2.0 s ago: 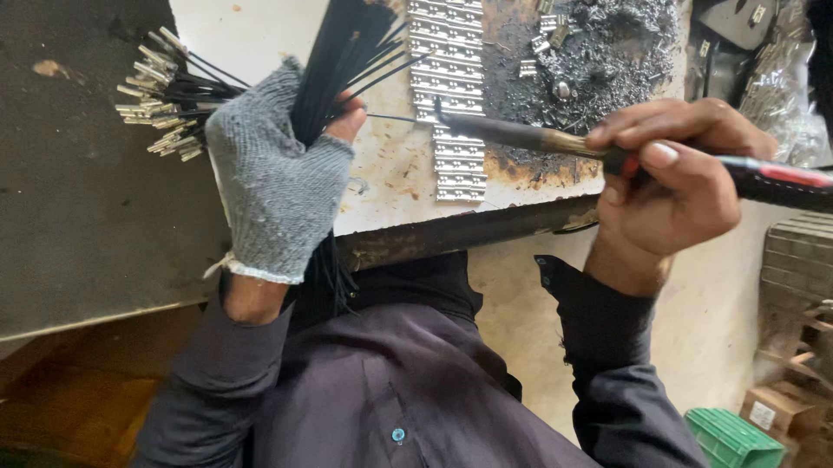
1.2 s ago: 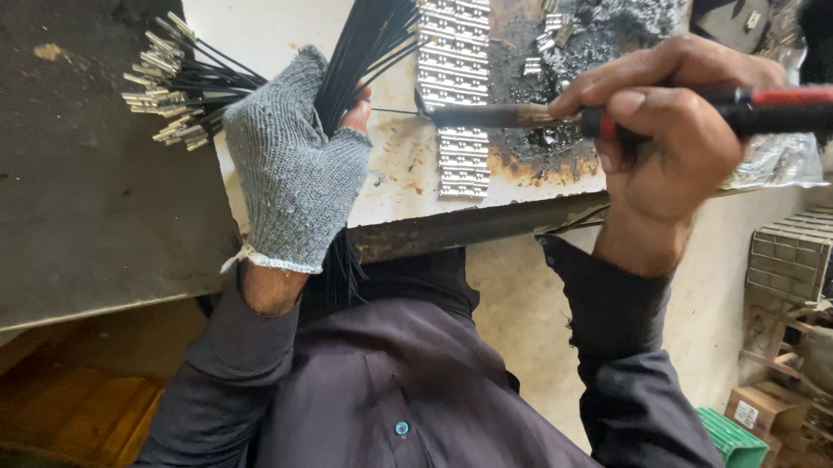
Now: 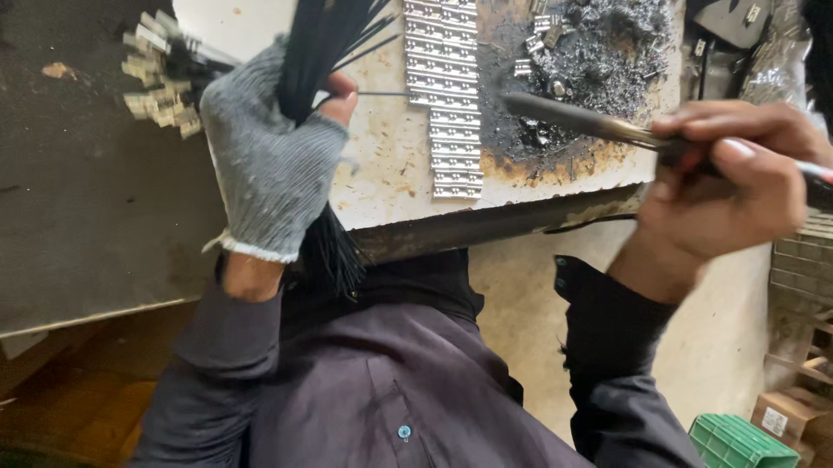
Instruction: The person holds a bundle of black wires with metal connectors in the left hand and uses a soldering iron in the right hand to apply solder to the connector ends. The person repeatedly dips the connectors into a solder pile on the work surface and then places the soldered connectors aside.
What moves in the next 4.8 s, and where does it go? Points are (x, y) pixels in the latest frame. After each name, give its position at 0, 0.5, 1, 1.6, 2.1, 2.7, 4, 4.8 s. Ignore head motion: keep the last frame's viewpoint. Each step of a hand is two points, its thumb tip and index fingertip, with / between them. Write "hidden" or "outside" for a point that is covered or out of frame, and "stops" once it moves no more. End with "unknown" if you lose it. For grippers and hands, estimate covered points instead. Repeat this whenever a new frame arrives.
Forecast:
bundle of black wires with metal connectors: (302, 88) (343, 92) (346, 87) (76, 109) (292, 87) (331, 72) (342, 87) (350, 88)
soldering iron with black and red handle: (683, 152) (602, 135) (607, 115) (726, 153) (711, 158) (626, 136) (626, 136) (589, 157)
left hand: (349, 83)/(348, 75) (363, 94)/(364, 85) (369, 89)/(365, 83) (245, 122)/(234, 100) (346, 95)/(337, 74) (378, 66)/(358, 49) (382, 87)/(363, 65) (372, 91)/(342, 57)
right hand: (752, 143)/(710, 145) (653, 123)/(621, 130) (656, 97)/(621, 108) (782, 146)/(750, 158) (780, 151)/(736, 154) (683, 124)/(647, 128) (681, 122)/(648, 121) (628, 131)/(606, 142)

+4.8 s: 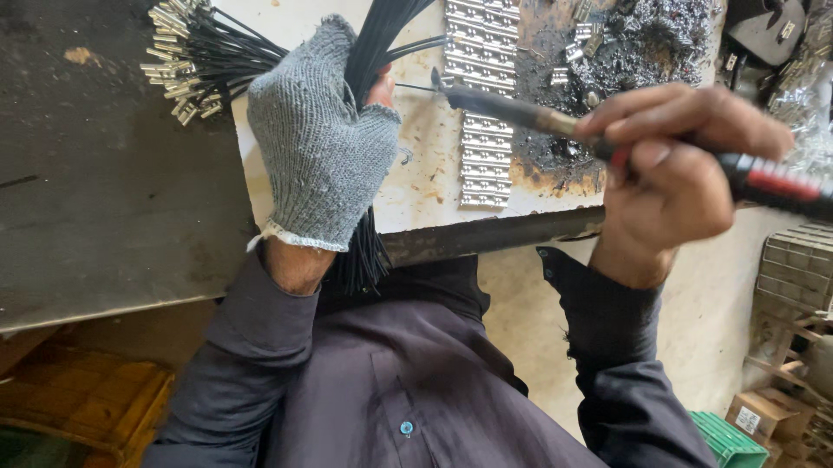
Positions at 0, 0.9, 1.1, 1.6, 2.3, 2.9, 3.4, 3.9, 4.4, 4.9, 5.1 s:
bundle of black wires with metal connectors: (364, 72) (359, 57) (349, 60) (287, 115) (342, 52) (354, 48) (330, 37) (273, 109) (351, 25) (372, 30) (370, 29)
soldering iron with black and red handle: (620, 155) (743, 162) (748, 169) (758, 168) (661, 126) (631, 115) (788, 150) (759, 159) (664, 103) (627, 128) (630, 113)
left hand: (387, 76)/(357, 38) (380, 68)/(356, 54) (372, 70)/(351, 63) (324, 116)/(314, 107) (378, 48)/(368, 43) (377, 55)/(373, 36) (345, 59)/(350, 48) (320, 137)/(310, 104) (382, 36)/(375, 24) (388, 52)/(384, 32) (383, 53)/(381, 33)
right hand: (665, 128)/(638, 138) (807, 167)/(761, 155) (810, 169)/(771, 166) (832, 167)/(793, 170) (721, 115)/(681, 111) (685, 95)/(659, 111) outside/(811, 145) (820, 157)/(778, 167) (725, 92)/(686, 94) (667, 103)/(646, 120) (689, 95)/(663, 113)

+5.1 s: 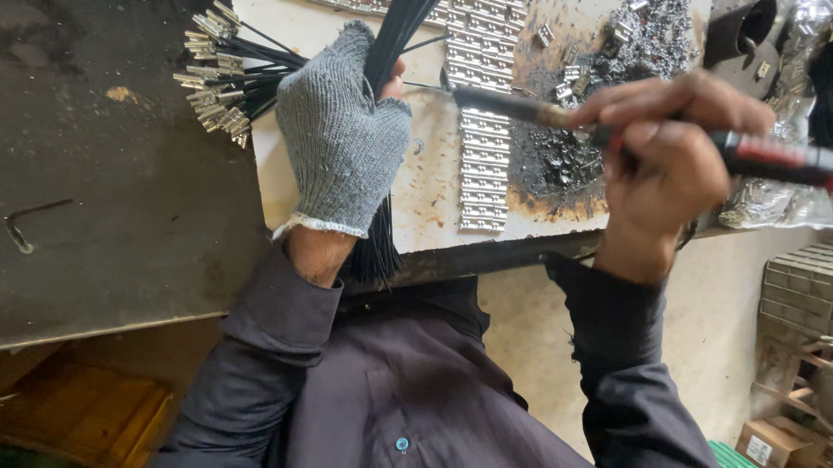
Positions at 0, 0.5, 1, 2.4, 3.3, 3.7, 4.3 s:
bundle of black wires with metal connectors: (380, 65) (345, 59) (289, 126) (379, 55) (221, 90) (327, 193) (379, 178)
soldering iron with black and red handle: (612, 137) (750, 172) (742, 183) (623, 122) (737, 189) (726, 181) (616, 238)
left hand: (391, 86)/(389, 69) (360, 90)/(363, 78) (334, 144)/(329, 131) (397, 68)/(393, 51) (314, 104)/(289, 69) (363, 192)/(353, 179) (406, 179)/(393, 174)
right hand: (661, 120)/(640, 136) (812, 171)/(778, 174) (794, 183)/(766, 188) (675, 105)/(655, 121) (792, 186)/(762, 182) (770, 180)/(738, 179) (656, 243)/(623, 224)

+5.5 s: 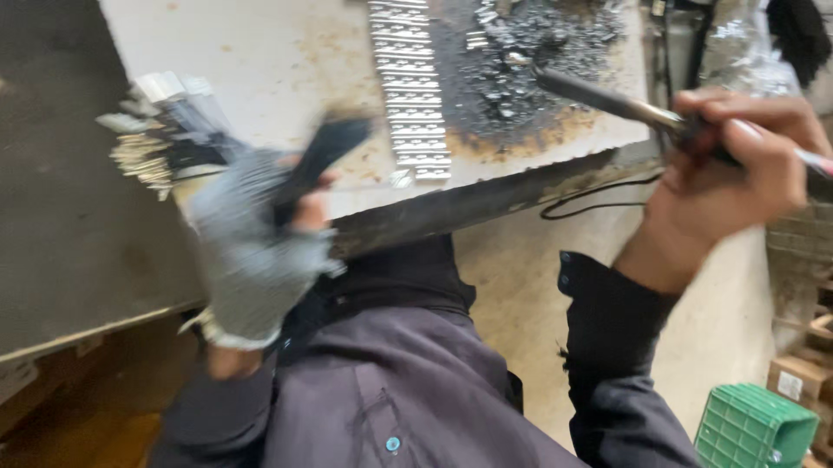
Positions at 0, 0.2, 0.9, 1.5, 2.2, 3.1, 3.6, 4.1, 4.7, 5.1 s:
bundle of black wires with metal connectors: (299, 182) (56, 203) (328, 176) (344, 169) (353, 162) (321, 191) (365, 171) (367, 167) (377, 171) (252, 181)
soldering iron with black and red handle: (700, 138) (686, 109) (614, 225) (575, 217) (665, 178) (691, 138) (599, 214) (575, 244) (714, 158) (667, 105)
left hand: (301, 196)/(304, 186) (99, 198)/(123, 163) (354, 183)/(355, 175) (361, 173)/(356, 153) (360, 173)/(360, 156) (359, 181)/(341, 164) (377, 177)/(360, 172) (378, 180)/(363, 165) (378, 187)/(363, 179) (289, 170)/(285, 160)
right hand: (767, 133)/(734, 130) (737, 99)/(710, 102) (667, 225)/(632, 218) (608, 215)/(584, 197) (713, 174)/(687, 166) (753, 127)/(711, 138) (643, 216)/(611, 202) (571, 235)/(559, 229) (752, 153)/(717, 154) (719, 99)/(694, 106)

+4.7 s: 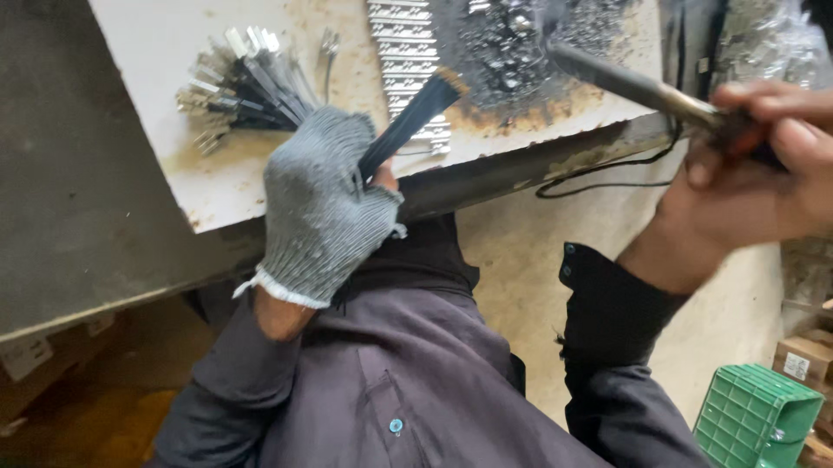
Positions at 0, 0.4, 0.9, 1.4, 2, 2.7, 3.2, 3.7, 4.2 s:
bundle of black wires with metal connectors: (384, 146) (252, 152) (280, 131) (291, 127) (32, 127) (335, 128) (346, 128) (350, 128) (19, 126)
soldering iron with black and red handle: (742, 135) (694, 78) (545, 148) (534, 150) (689, 78) (605, 181) (580, 173) (698, 153) (701, 87)
left hand: (385, 163)/(370, 154) (292, 141)/(287, 131) (304, 137)/(298, 125) (311, 134)/(307, 129) (189, 115)/(181, 97) (361, 138)/(356, 127) (357, 138)/(344, 107) (360, 147)/(346, 110) (159, 140)/(153, 113)
right hand: (784, 129)/(745, 130) (752, 70)/(724, 79) (589, 133)/(564, 127) (552, 131)/(537, 144) (757, 72)/(730, 76) (657, 179)/(623, 172) (621, 160)/(592, 149) (759, 134)/(714, 139) (757, 75)/(725, 85)

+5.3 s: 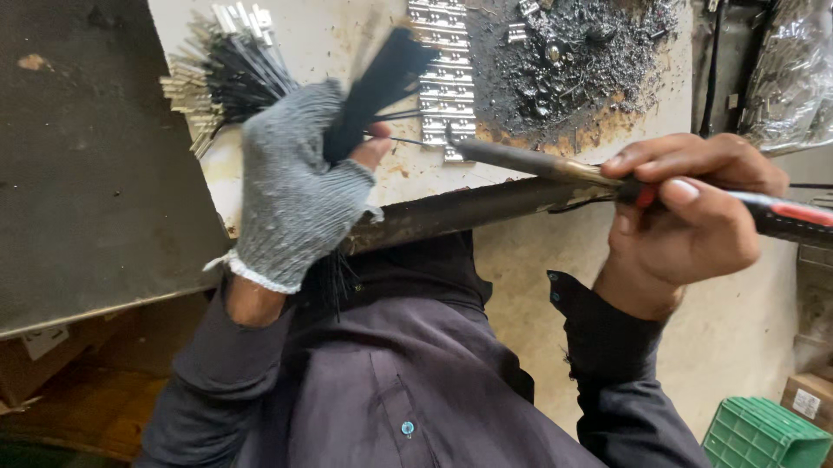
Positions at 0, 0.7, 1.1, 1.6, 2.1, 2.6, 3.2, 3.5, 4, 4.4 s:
bundle of black wires with metal connectors: (346, 127) (364, 111) (372, 116) (116, 127) (308, 150) (373, 134) (374, 133) (382, 131) (379, 134) (118, 80)
soldering iron with black and red handle: (643, 194) (592, 185) (652, 152) (748, 116) (727, 155) (635, 200) (627, 195) (613, 196) (750, 146) (722, 110)
left hand: (386, 133)/(379, 123) (382, 117)/(367, 103) (387, 130)/(374, 119) (219, 123)/(219, 112) (347, 149)/(338, 136) (398, 137)/(394, 119) (394, 136)/(394, 120) (396, 145)/(390, 119) (390, 144)/(380, 133) (195, 111)/(194, 98)
right hand: (703, 189)/(664, 184) (625, 173)/(603, 164) (712, 138)/(673, 139) (800, 105)/(769, 109) (791, 153)/(754, 158) (685, 201)/(651, 191) (674, 191)/(643, 184) (658, 187)/(634, 182) (813, 132)/(771, 136) (781, 100)/(746, 109)

